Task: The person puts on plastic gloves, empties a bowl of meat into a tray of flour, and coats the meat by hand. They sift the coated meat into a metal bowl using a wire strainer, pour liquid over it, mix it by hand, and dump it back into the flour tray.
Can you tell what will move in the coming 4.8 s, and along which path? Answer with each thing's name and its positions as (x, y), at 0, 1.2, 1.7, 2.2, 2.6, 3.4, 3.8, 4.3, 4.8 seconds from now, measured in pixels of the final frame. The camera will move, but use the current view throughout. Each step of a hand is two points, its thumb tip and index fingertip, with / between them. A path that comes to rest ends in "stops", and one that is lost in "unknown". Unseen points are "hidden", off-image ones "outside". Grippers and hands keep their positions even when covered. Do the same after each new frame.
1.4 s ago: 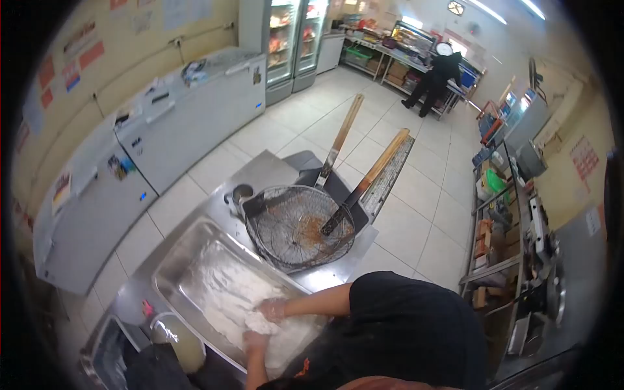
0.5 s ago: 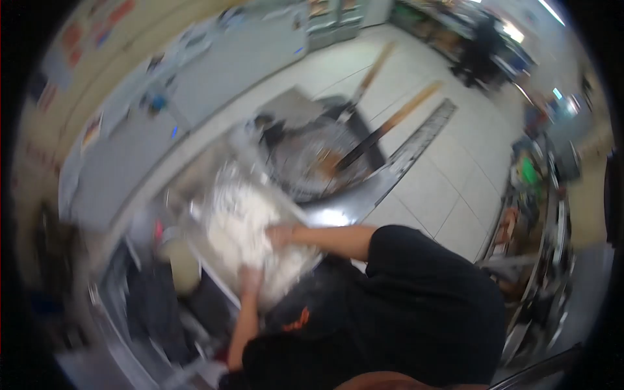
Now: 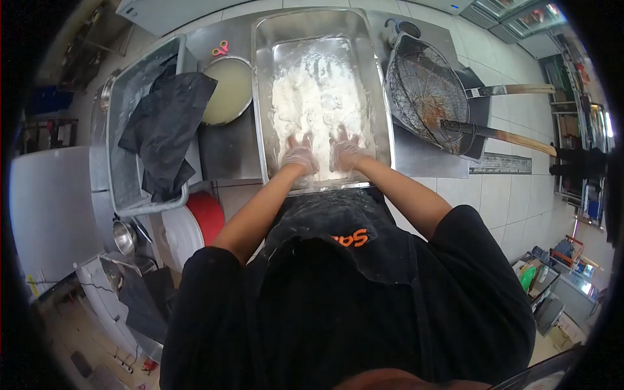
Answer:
flour-coated meat pieces: (322, 141) (320, 134) (323, 132) (324, 144) (324, 140) (325, 137) (307, 136) (320, 146) (327, 145)
left hand: (312, 167)/(305, 135) (319, 153)/(310, 154) (314, 150)/(300, 139) (316, 166)/(309, 156) (317, 158)/(306, 151) (310, 161)/(312, 156) (302, 104)/(306, 96) (317, 169)/(304, 165) (314, 163)/(296, 159)
right hand: (331, 153)/(335, 140) (328, 140)/(320, 124) (348, 136)/(352, 135) (333, 150)/(333, 133) (350, 150)/(353, 140) (344, 121)/(333, 116) (311, 148)/(306, 133) (331, 159)/(328, 144) (348, 151)/(345, 135)

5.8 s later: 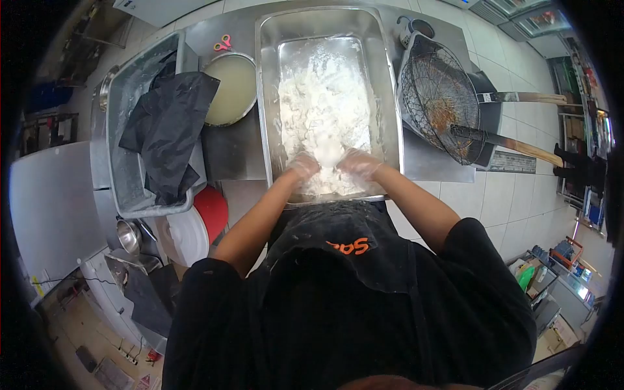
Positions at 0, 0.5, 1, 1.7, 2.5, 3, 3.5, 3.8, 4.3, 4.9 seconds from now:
flour-coated meat pieces: (330, 152) (330, 155) (320, 140) (331, 142) (333, 138) (330, 137) (330, 126) (318, 130) (329, 149) (329, 149)
left hand: (312, 178)/(305, 172) (319, 146)/(325, 150) (305, 106)/(297, 94) (310, 160)/(301, 160) (319, 164)/(308, 156) (316, 149)/(305, 143) (312, 137)/(313, 127) (316, 91)/(312, 75) (325, 162)/(313, 147) (325, 168)/(312, 157)
right hand: (336, 169)/(343, 163) (339, 170)/(341, 158) (322, 117)/(320, 116) (352, 161)/(356, 149) (350, 154)/(355, 151) (353, 148)/(359, 146) (349, 85)/(357, 84) (323, 105)/(329, 91) (344, 157)/(341, 144) (342, 160)/(341, 143)

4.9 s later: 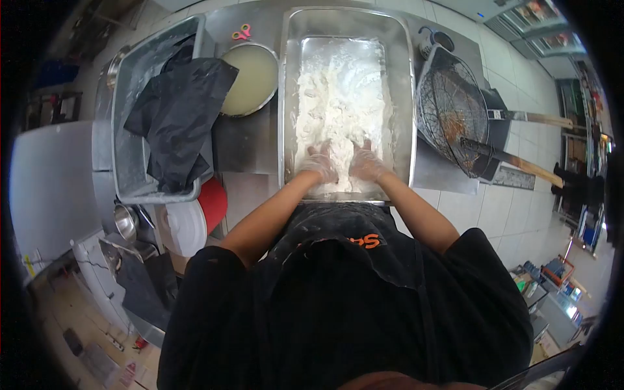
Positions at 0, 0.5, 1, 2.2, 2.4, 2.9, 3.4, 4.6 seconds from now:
flour-coated meat pieces: (341, 149) (348, 147) (361, 145) (353, 142) (355, 147) (345, 154) (349, 148) (370, 149)
left hand: (336, 168)/(324, 155) (335, 153)/(318, 140) (343, 163)/(335, 148) (343, 156)/(338, 138) (341, 145)/(330, 147) (341, 176)/(335, 151) (341, 155)/(332, 144) (334, 152)/(346, 129)
right hand: (353, 162)/(353, 145) (362, 149)/(367, 148) (386, 132)/(383, 124) (366, 152)/(360, 136) (368, 147)/(369, 128) (357, 171)/(357, 147) (363, 144)/(365, 140) (376, 181)/(378, 171)

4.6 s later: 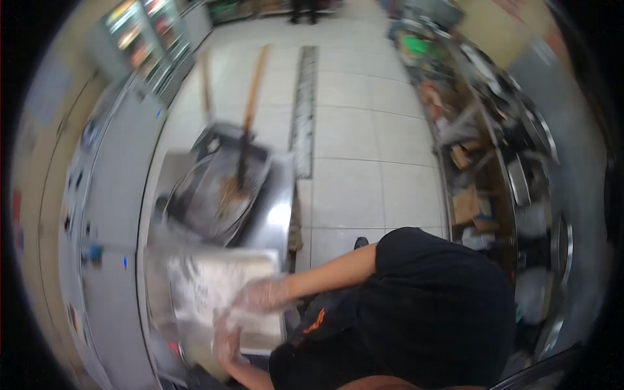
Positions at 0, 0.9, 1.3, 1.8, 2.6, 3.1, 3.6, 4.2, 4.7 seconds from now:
wire mesh strainer with scorched wooden handle: (241, 171) (241, 171) (241, 171) (241, 171) (241, 171) (241, 171) (241, 171) (246, 153) (269, 137)
left hand: (240, 327)/(227, 314) (348, 167)/(342, 168) (351, 93)/(351, 97) (377, 102)/(371, 105) (415, 201)/(413, 205) (370, 190)/(369, 196) (288, 90)/(279, 98) (269, 60)/(263, 73) (333, 23)/(319, 37)
right hand: (252, 308)/(246, 305) (444, 168)/(441, 170) (432, 212)/(432, 216) (449, 134)/(448, 136) (389, 89)/(390, 90) (324, 78)/(321, 84) (221, 65)/(225, 74) (199, 98)/(212, 106) (228, 94)/(220, 104)

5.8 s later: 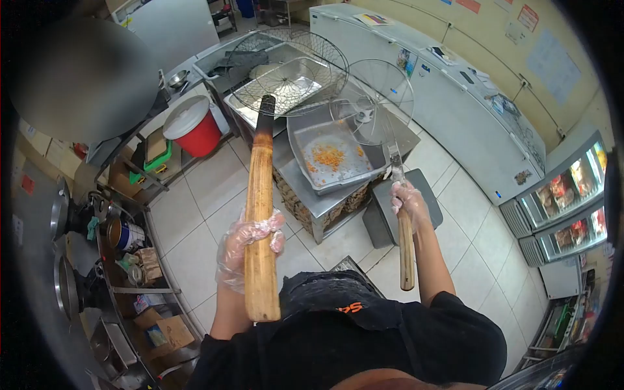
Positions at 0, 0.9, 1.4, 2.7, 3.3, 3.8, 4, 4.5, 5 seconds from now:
wire mesh strainer with scorched wooden handle: (265, 117) (338, 176) (344, 174) stops
spoked wire strainer with wooden handle: (392, 146) (434, 131) (378, 132) (360, 118) (377, 124) (302, 56) (264, 71) (263, 78) (256, 102)
flour-coated meat pieces: (283, 96) (283, 96) (283, 96) (283, 96) (283, 96) (283, 96) (283, 96) (283, 96) (266, 121)
left hand: (266, 226)/(271, 202) (383, 228)/(376, 225) (400, 223)/(394, 219) (318, 119)/(315, 109) (309, 130)/(310, 124) (256, 116)/(269, 113) (226, 105)/(231, 106) (218, 95)/(220, 96) (220, 94)/(222, 99)
right hand: (396, 186)/(398, 183) (437, 166)/(438, 164) (399, 176)/(400, 155) (350, 177)/(370, 158) (377, 157)/(385, 132) (261, 75)/(278, 69) (235, 87)/(246, 87) (285, 103)/(297, 99) (253, 132)/(261, 120)

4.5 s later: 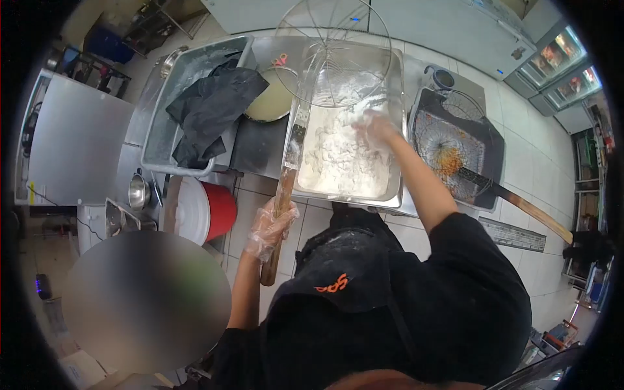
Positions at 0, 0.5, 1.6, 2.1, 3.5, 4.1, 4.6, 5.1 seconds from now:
spoked wire strainer with wooden handle: (301, 117) (299, 141) (297, 144) (304, 135) (295, 142) (304, 132) (304, 133) (302, 125)
flour-coated meat pieces: (343, 154) (344, 170) (348, 89) (344, 94) (335, 97) (339, 86) stops
left hand: (299, 213)/(294, 208) (276, 199)/(274, 196) (284, 179)/(287, 180) (288, 170)/(294, 171) (288, 178)/(291, 177) (294, 170)/(297, 167) (296, 169)/(298, 167) (290, 161)/(295, 159)
right hand: (357, 132)/(361, 115) (330, 190)/(320, 166) (351, 93)/(352, 77) (347, 90)/(354, 88) (343, 102)/(349, 106) (342, 191)/(343, 171) (344, 93)/(350, 90) (323, 147)/(330, 133)

